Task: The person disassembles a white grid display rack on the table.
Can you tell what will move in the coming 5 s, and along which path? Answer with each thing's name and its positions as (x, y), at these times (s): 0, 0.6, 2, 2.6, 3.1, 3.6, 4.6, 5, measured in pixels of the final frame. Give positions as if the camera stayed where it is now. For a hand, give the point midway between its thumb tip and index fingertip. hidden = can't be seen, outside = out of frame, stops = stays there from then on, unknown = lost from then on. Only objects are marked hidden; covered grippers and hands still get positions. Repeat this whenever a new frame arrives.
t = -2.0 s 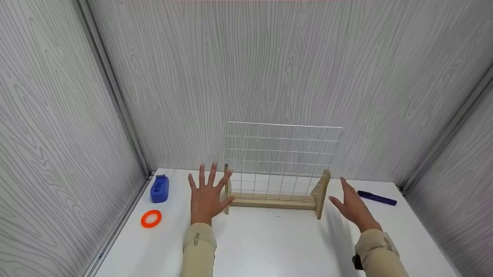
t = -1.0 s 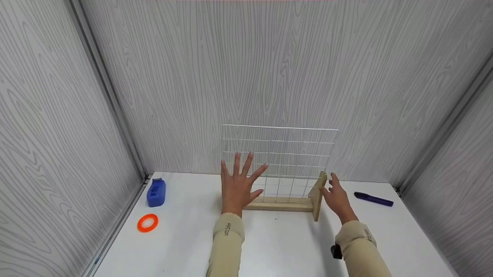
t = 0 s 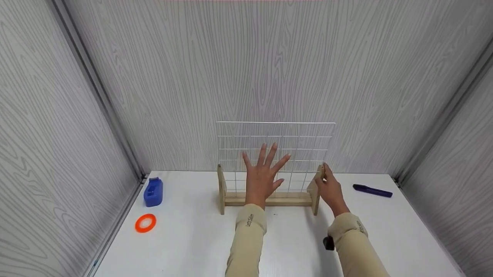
white wire grid panel: (273, 162) (273, 162) (272, 161) (272, 161) (272, 161) (274, 153) (272, 149) (272, 149)
left hand: (284, 164) (287, 160) (284, 145) (282, 144) (283, 144) (285, 135) (284, 130) (283, 129)

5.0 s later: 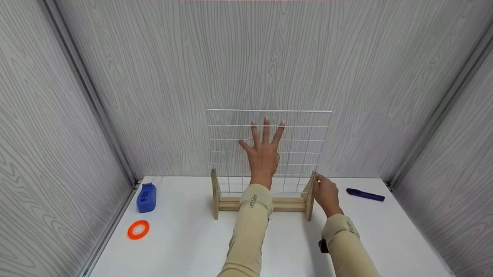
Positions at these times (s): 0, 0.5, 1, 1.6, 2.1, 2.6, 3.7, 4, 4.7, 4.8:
white wire grid panel: (267, 153) (266, 152) (267, 151) (266, 149) (267, 146) (267, 144) (266, 135) (266, 135) (267, 132) (267, 130)
left hand: (277, 134) (278, 132) (278, 132) (278, 129) (278, 127) (277, 124) (278, 115) (277, 114) (279, 110) (279, 108)

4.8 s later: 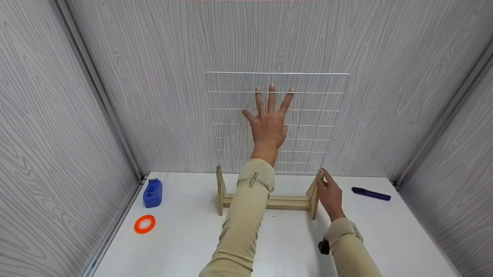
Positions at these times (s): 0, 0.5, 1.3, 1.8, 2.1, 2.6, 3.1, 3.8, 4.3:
white wire grid panel: (273, 126) (273, 123) (272, 119) (268, 119) (266, 119) (261, 125) (257, 132) (251, 143) (246, 152)
left hand: (286, 104) (286, 99) (285, 96) (281, 96) (279, 97) (276, 104) (271, 110) (264, 120) (260, 129)

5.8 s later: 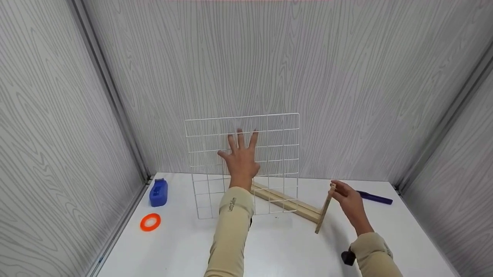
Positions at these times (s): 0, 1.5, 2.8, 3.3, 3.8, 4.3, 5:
white wire grid panel: (244, 166) (237, 175) (237, 185) (238, 188) (237, 188) (236, 188) (238, 193)
wooden rack stand: (280, 200) (285, 205) (289, 208) (292, 209) (297, 210) (299, 210) (308, 211)
left hand: (255, 144) (248, 151) (248, 159) (247, 162) unknown
right hand: (326, 182) (330, 195) (335, 204) (337, 210) (341, 213) (342, 214) (344, 220)

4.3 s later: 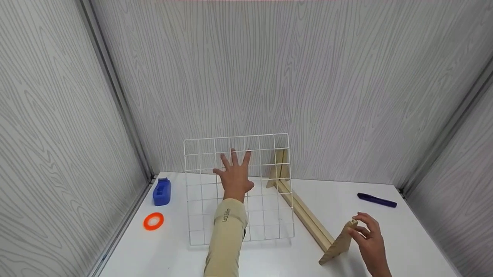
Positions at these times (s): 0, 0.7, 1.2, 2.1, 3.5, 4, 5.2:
white wire grid panel: (240, 189) (241, 194) (242, 194) (244, 196) (248, 207) (249, 210) (250, 221)
wooden rack stand: (302, 212) (312, 213) (318, 213) (321, 213) (320, 209) stops
right hand: (345, 216) (348, 223) (349, 227) (349, 228) (345, 221) stops

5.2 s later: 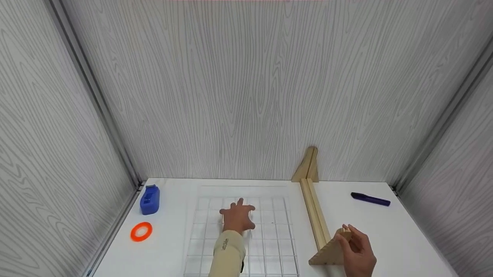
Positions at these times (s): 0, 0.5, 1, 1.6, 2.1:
left hand: (251, 213) (251, 218) (252, 223) (250, 220) (243, 187)
right hand: (340, 225) (340, 226) (340, 225) (340, 225) (332, 194)

